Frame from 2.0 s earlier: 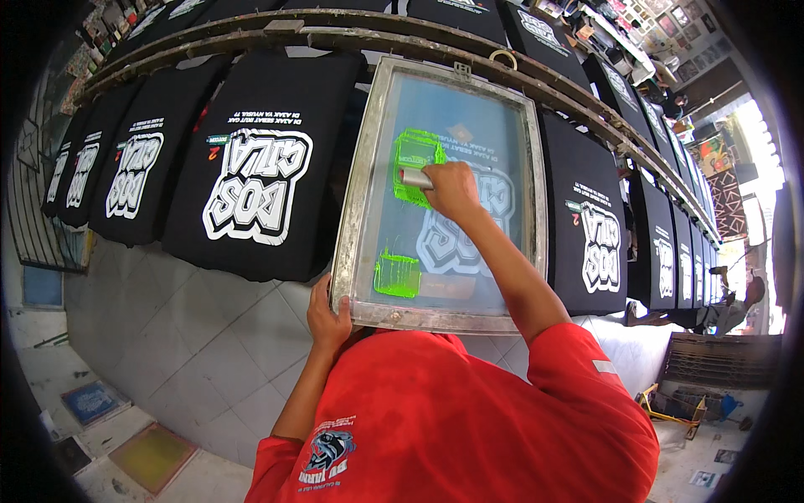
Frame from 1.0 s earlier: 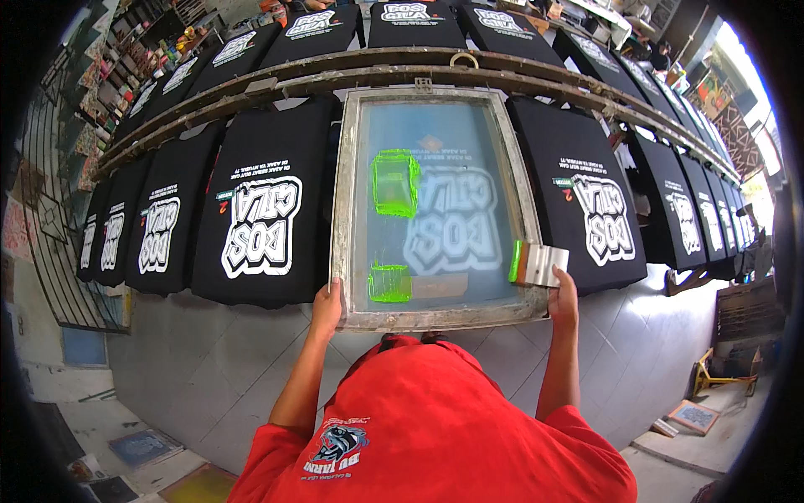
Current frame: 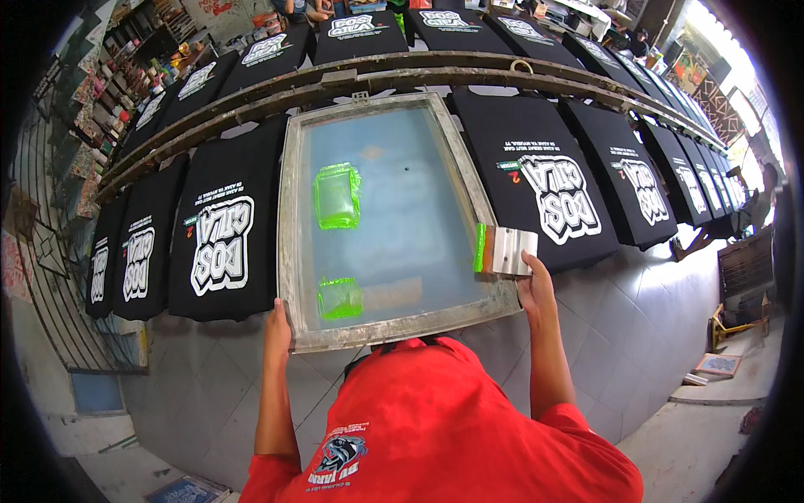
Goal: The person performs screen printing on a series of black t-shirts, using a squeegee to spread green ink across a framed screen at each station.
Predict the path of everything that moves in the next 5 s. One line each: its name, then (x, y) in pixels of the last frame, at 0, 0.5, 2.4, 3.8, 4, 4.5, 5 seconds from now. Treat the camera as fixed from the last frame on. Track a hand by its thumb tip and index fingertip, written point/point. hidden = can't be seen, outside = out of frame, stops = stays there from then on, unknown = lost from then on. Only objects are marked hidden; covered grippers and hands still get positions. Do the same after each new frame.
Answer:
metal-framed printing screen: (381, 214) (371, 206) (365, 201) stops
small metal-handled squeegee: (505, 250) (495, 241) (336, 152) (332, 209) (329, 164) (336, 208) (338, 210)
left hand: (276, 298)/(291, 307) (274, 281)/(287, 295) (301, 306)/(306, 303) stops
right hand: (525, 252)/(515, 245) (514, 244)/(505, 238) (344, 155)/(348, 145) (345, 211)/(341, 202) (339, 167)/(337, 159) (351, 214)/(350, 206) (350, 213)/(345, 203)

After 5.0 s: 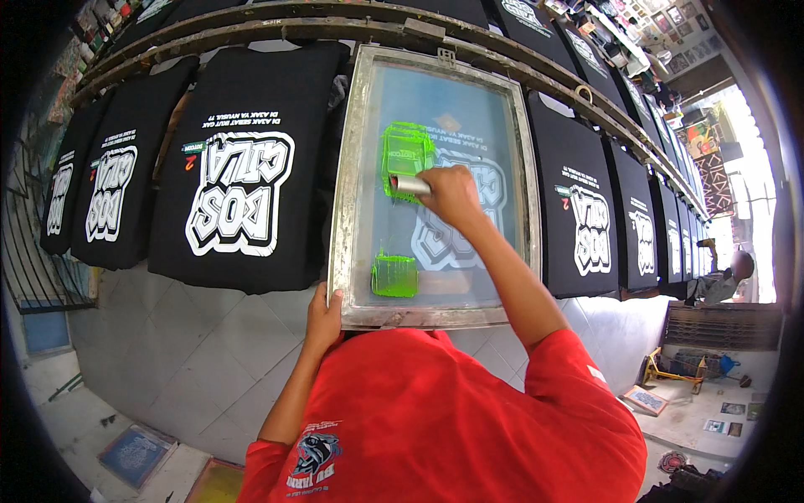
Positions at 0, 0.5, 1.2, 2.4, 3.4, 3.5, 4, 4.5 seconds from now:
metal-framed printing screen: (436, 184) (439, 187) (444, 188) (212, 189) (219, 177) (221, 178) (227, 180) (230, 172)
small metal-handled squeegee: (411, 186) (410, 150) (525, 217) (372, 255) (354, 252) (351, 252) (355, 263) (305, 185)
left hand: (338, 290)/(339, 285) (337, 291)/(337, 284) (340, 263)/(340, 267) (134, 261)/(148, 266) (144, 239)/(153, 246) (146, 241)/(156, 245) (140, 256)/(150, 261) (152, 261)/(155, 256)
right hand: (425, 195)/(422, 181) (423, 160)/(423, 150) (533, 226)/(526, 222) (382, 264)/(384, 248) (359, 259)/(365, 246) (356, 260)/(363, 247) (362, 271)/(369, 256) (305, 197)/(320, 188)

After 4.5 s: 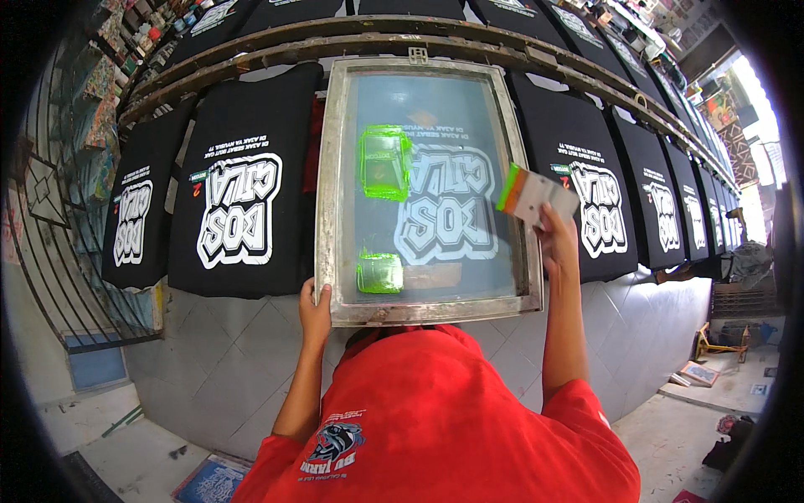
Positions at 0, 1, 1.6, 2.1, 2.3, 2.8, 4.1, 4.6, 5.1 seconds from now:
metal-framed printing screen: (425, 185) (418, 182) (418, 182) (415, 180) (417, 180) (415, 179) (425, 184) (361, 184) (218, 207)
small metal-handled squeegee: (536, 197) (384, 134) (383, 141) (385, 181) (382, 136) (387, 146) (546, 244) (513, 251) (334, 259)
left hand: (326, 284)/(322, 279) (334, 288)/(326, 281) (333, 285)/(326, 279) (334, 287)/(328, 280) (334, 285)/(326, 279) (335, 286)/(327, 280) (320, 269)/(328, 269) (251, 274)/(266, 276) (160, 278)/(173, 278)
right hand: (546, 207)/(545, 200) (395, 145)/(396, 131) (396, 150)/(399, 142) (396, 193)/(400, 179) (391, 146)/(392, 133) (401, 157)/(400, 145) (561, 250)/(554, 242) (532, 262)/(523, 247) (342, 270)/(346, 253)

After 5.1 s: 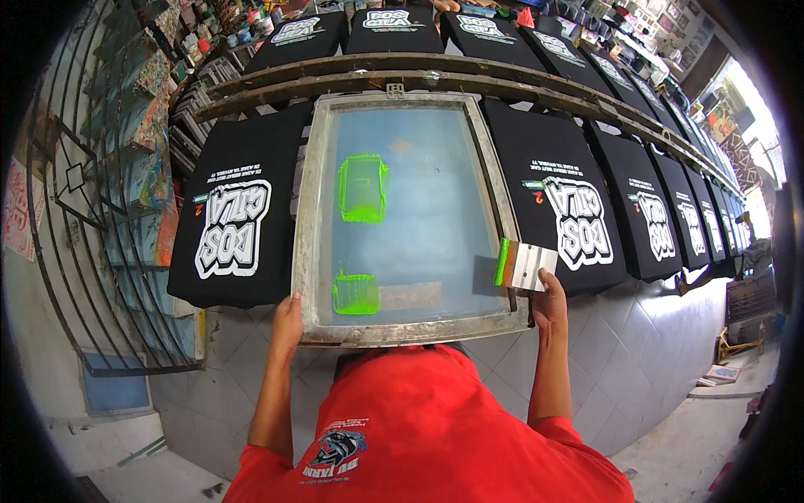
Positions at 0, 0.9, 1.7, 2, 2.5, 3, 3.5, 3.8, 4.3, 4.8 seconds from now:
metal-framed printing screen: (406, 214) (394, 211) (391, 209) (388, 203) (383, 201) (385, 201) (382, 202) (380, 202) (386, 201) (386, 200)
small metal-handled squeegee: (526, 265) (515, 263) (488, 219) (388, 158) (358, 163) (361, 163) (356, 170) (364, 198) (358, 175) (355, 165)
left hand: (294, 293)/(304, 296) (292, 281)/(303, 284) (306, 299)/(295, 289) (308, 299)/(295, 290) stops
right hand: (543, 271)/(532, 260) (530, 268)/(521, 256) (505, 226)/(498, 218) (394, 157)/(400, 156) (369, 172)/(372, 162) (371, 170)/(372, 158) (367, 177)/(368, 170) (376, 205)/(371, 198) (371, 182)/(368, 170) (368, 174)/(368, 164)

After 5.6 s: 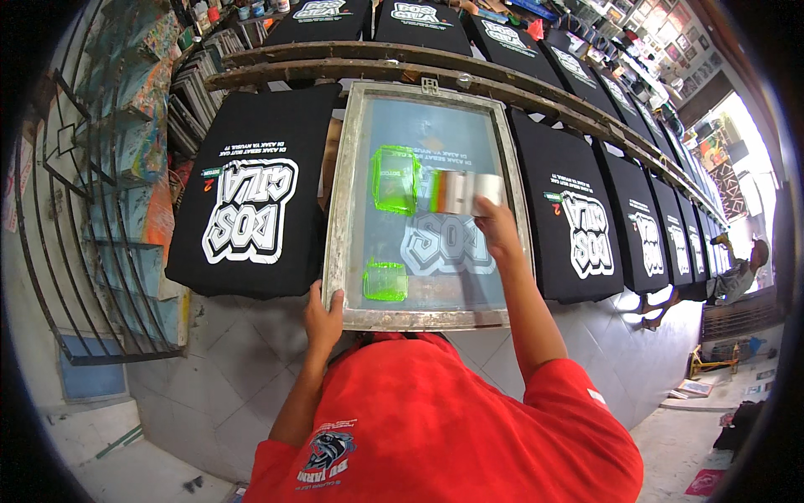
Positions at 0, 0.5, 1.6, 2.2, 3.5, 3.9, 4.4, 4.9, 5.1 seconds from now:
metal-framed printing screen: (428, 201) (428, 204) (226, 207) (228, 198) (229, 193) (225, 192) (226, 190) (216, 192) (215, 191)
small metal-handled squeegee: (466, 194) (526, 267) (339, 262) (333, 250) (224, 154) (222, 143) (216, 151) (219, 161) (211, 158)
left hand: (339, 292)/(324, 282) (322, 277)/(323, 282) (155, 265)/(165, 278) (160, 256)/(171, 262) (169, 271)/(170, 263) stops
right hand: (479, 197)/(473, 194) (541, 271)/(531, 265) (347, 270)/(351, 259) (340, 258)/(344, 248) (221, 156)/(236, 151) (226, 149)/(230, 137) (222, 158)/(224, 148) (218, 171)/(230, 164) (213, 164)/(221, 154)

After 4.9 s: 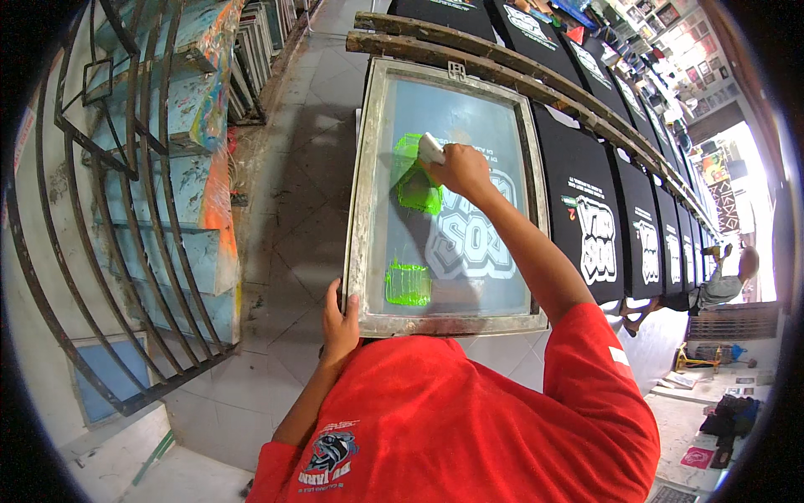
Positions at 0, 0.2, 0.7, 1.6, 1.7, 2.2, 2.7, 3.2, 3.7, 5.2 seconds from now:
metal-framed printing screen: (450, 196) (450, 195) (450, 196) (450, 195) (450, 194) (450, 194) (449, 196) (455, 200) (458, 206) (507, 367)
small metal-handled squeegee: (430, 153) (419, 147) (418, 194) (423, 189) (426, 157) (421, 183) (417, 172) (461, 175) (557, 240) outside
left hand: (354, 296)/(342, 280) (354, 294)/(342, 279) (352, 295)/(341, 281) (352, 294)/(340, 280) (352, 295)/(341, 279) (351, 296)/(339, 281) (351, 295)/(340, 281) (352, 291)/(339, 276) (345, 273)/(338, 270) (337, 344)/(331, 327)
right hand: (434, 167)/(445, 161) (428, 157)/(435, 146) (434, 201)/(437, 197) (436, 194)/(442, 189) (435, 172)/(442, 164) (436, 191)/(438, 186) (434, 180)/(436, 176) (471, 182)/(470, 180) (570, 252)/(558, 243) outside

